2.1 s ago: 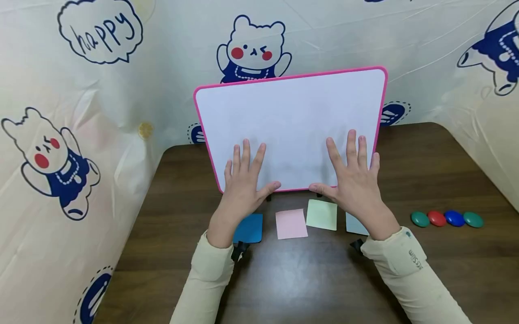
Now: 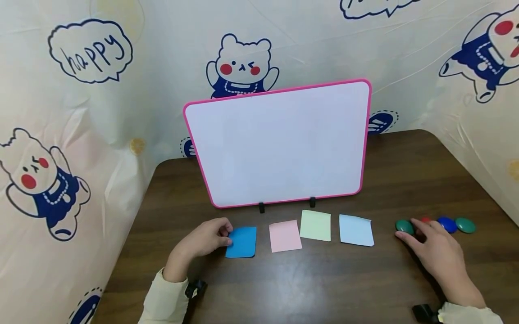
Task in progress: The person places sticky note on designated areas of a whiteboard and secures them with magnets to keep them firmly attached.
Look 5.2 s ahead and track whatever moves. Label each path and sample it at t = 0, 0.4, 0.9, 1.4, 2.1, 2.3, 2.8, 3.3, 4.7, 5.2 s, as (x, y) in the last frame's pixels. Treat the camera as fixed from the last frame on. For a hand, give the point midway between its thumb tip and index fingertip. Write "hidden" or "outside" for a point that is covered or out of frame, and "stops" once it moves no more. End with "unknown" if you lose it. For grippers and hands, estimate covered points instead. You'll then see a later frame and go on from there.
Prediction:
dark blue sticky note: (242, 242) (244, 247) (236, 253) (237, 250) (237, 240) (237, 236) (234, 222) (229, 207) (217, 165) (214, 152)
left hand: (223, 238) (225, 239) (223, 239) (222, 236) (221, 227) (220, 224) (214, 211) (208, 198) (192, 158) (188, 144)

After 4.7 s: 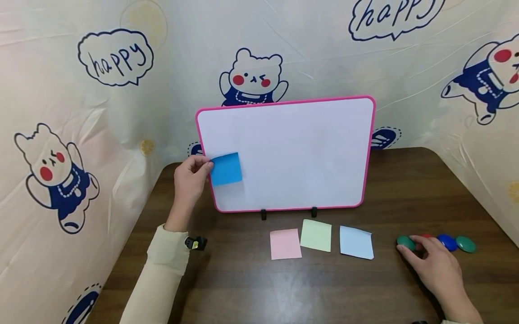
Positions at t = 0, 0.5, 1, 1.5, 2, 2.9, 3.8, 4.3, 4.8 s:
dark blue sticky note: (225, 169) (224, 156) (222, 150) stops
round green magnet: (405, 244) (405, 244) (405, 244) (406, 243) (397, 234) (335, 192) (274, 171) (254, 162) (233, 153)
left hand: (201, 161) (199, 147) (198, 141) stops
right hand: (398, 244) (398, 244) (398, 244) (398, 243) (389, 235) (327, 197) (265, 175) (243, 166) (221, 155)

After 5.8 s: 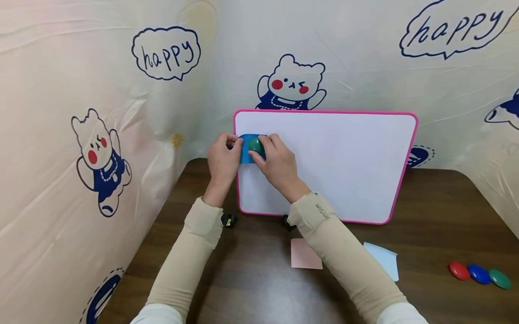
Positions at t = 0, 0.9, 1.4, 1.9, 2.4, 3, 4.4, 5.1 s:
left hand: (232, 139) (233, 139) (232, 139) (233, 143) (245, 155) (268, 179) (287, 240) (288, 246)
right hand: (246, 146) (244, 143) (247, 142) (269, 146) (294, 162) (320, 183) (437, 235) (457, 273)

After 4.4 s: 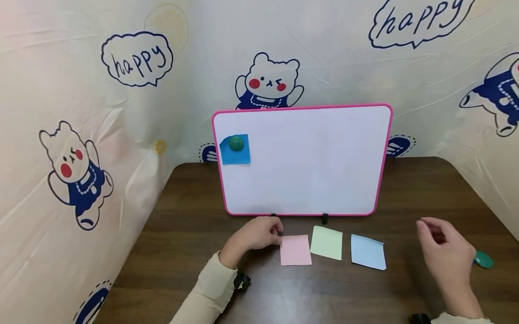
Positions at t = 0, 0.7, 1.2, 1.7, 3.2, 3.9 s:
pink sticky note: (295, 250) (296, 251) (289, 256) (291, 248) (288, 237) (282, 227)
left hand: (274, 238) (275, 244) (274, 240) (274, 234) (271, 224) (265, 215)
right hand: (415, 222) (438, 257) (431, 256) stops

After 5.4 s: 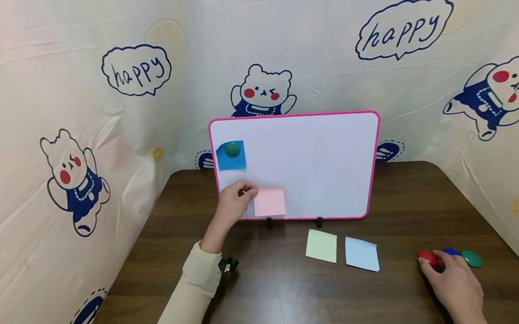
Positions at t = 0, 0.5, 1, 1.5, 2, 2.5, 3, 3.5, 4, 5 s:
pink sticky note: (269, 201) (266, 190) (264, 174) (262, 165) (262, 158) (264, 155) stops
left hand: (250, 190) (245, 179) (240, 164) (239, 153) (239, 146) stops

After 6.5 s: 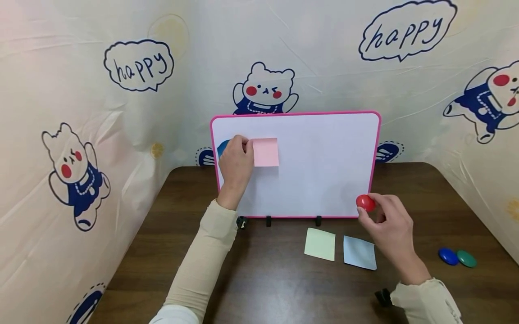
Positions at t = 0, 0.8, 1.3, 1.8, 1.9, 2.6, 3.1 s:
round red magnet: (366, 203) (332, 182) (308, 174) (283, 161) (278, 158) (266, 148) (261, 147)
right hand: (357, 205) (322, 184) (298, 174) (273, 163) (268, 160) (256, 148) (252, 146)

